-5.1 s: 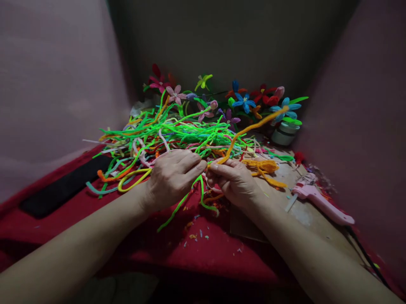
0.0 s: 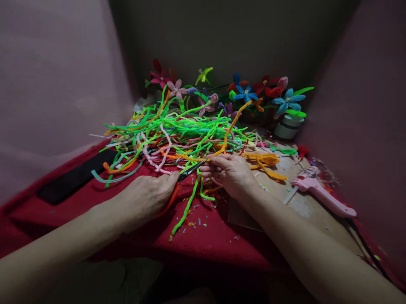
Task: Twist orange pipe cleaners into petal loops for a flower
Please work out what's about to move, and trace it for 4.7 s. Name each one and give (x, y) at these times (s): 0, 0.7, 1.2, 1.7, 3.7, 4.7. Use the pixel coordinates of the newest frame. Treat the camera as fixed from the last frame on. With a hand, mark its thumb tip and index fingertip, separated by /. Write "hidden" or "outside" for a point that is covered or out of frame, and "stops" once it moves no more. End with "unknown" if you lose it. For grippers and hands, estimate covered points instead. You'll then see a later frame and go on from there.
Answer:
long orange pipe cleaner: (225, 142) (226, 140) (226, 141) (223, 141) (212, 137) (215, 139)
left hand: (163, 188)/(174, 182) (165, 187)/(175, 184) (165, 185)/(175, 182) (165, 186)/(174, 184) (169, 203)/(187, 176) (160, 195)/(175, 184)

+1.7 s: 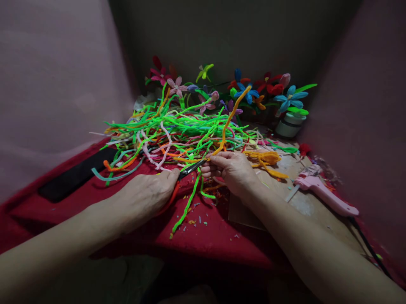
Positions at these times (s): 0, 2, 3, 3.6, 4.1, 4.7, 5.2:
long orange pipe cleaner: (224, 139) (212, 134) (216, 137) (215, 138) (235, 140) (229, 140) (228, 142)
red-handled scissors: (180, 177) (180, 183) (178, 180) (178, 181) (170, 168) (161, 169) (152, 171)
left hand: (165, 184)/(174, 182) (169, 201)/(187, 175) (160, 193)/(175, 182) (162, 191)/(172, 189) (163, 172)/(170, 168) (194, 157)/(197, 154) (206, 156)/(206, 161)
right hand: (209, 158)/(208, 160) (207, 157)/(202, 157) (208, 156)/(205, 157) (207, 157)/(205, 159) (217, 151)/(220, 151) (213, 147)/(214, 152) (207, 152)/(209, 159)

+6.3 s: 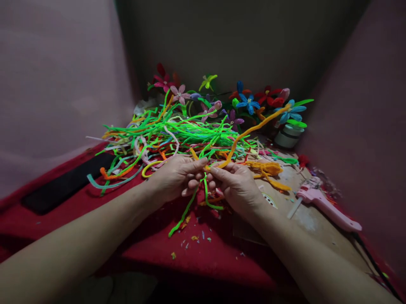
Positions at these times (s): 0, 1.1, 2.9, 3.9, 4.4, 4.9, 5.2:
red-handled scissors: hidden hidden hidden (181, 181) (178, 176) (166, 171) (145, 186)
right hand: (210, 168)/(210, 171) (217, 160)/(218, 166) (214, 168)/(215, 173) (213, 168)/(217, 174) (213, 167)/(216, 173) (215, 166)/(216, 165) (214, 166)/(213, 168)

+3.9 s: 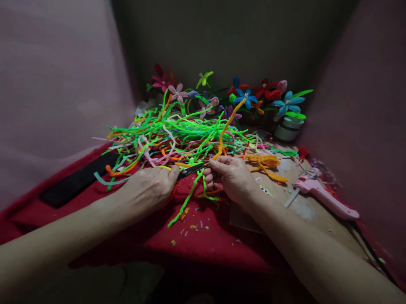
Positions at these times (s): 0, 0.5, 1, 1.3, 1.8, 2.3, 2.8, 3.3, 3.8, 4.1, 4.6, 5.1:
long orange pipe cleaner: (221, 145) (223, 147) (227, 143) (227, 144) (231, 144) (229, 146) (213, 150) (209, 152) (200, 157) (200, 155) (209, 180) (206, 167)
red-handled scissors: (179, 175) (177, 170) (165, 165) (144, 180) stops
left hand: (168, 179)/(172, 177) (164, 173)/(168, 174) (169, 168)/(168, 163) (207, 158)/(209, 168) (204, 157)/(199, 171) (198, 149)/(200, 148) (193, 146)/(199, 150) (176, 138)/(183, 137) (166, 130)/(174, 127) (158, 124)/(167, 119) (188, 139)/(204, 145) (169, 130)/(174, 130)
right hand: (209, 161)/(213, 167) (209, 161)/(212, 166) (210, 159)/(212, 158) (208, 159)/(208, 161) (220, 151)/(224, 157) (222, 148)/(226, 151) (231, 141)/(233, 143) (243, 137)/(241, 137) (238, 140)/(233, 138) (239, 137)/(235, 135) (247, 135)/(249, 133) (234, 138)/(233, 135)

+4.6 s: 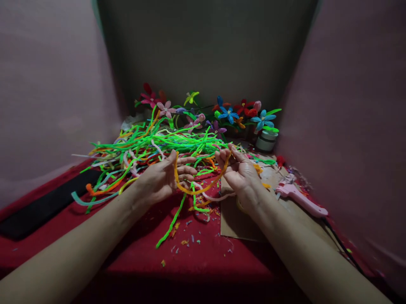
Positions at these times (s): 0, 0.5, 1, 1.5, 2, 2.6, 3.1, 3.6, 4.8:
long orange pipe cleaner: (199, 192) (196, 179) (194, 188) (208, 169) (199, 170) (195, 172) (191, 170) (186, 165) (185, 168)
left hand: (178, 153)/(194, 158) (160, 145)/(164, 146) (150, 141)/(155, 140) (194, 183)/(198, 162) (196, 172)/(196, 170) (200, 177)/(193, 175) (200, 177)/(198, 174) (193, 169)/(194, 161) (193, 166)/(183, 175)
right hand: (232, 148)/(233, 146) (220, 151)/(219, 148) (186, 192)/(189, 176) (206, 168)/(212, 160) (203, 166)/(203, 164) (191, 187)/(187, 182) (191, 193)/(190, 193) (189, 183)/(186, 186) (186, 184)/(195, 190)

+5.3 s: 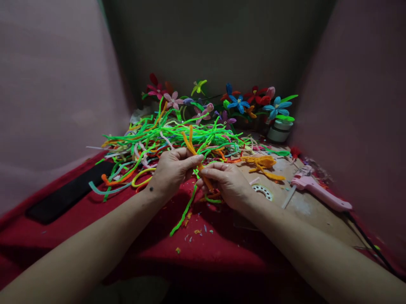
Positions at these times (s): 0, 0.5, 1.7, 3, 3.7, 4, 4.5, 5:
long orange pipe cleaner: (198, 163) (200, 164) (198, 176) (200, 163) (197, 161) (195, 170) (201, 179) (201, 170)
left hand: (205, 156)/(195, 166) (206, 159)/(195, 167) (200, 173)/(191, 180) (201, 160)/(195, 167) (197, 158)/(191, 164) (194, 168)/(188, 175) (202, 182)/(193, 186) (201, 167)/(198, 172)
right hand: (201, 172)/(204, 176) (203, 173)/(206, 177) (208, 178)/(206, 188) (203, 169)/(203, 176) (202, 169)/(204, 177) (206, 177)/(209, 187) (205, 171)/(201, 174) (201, 170)/(204, 180)

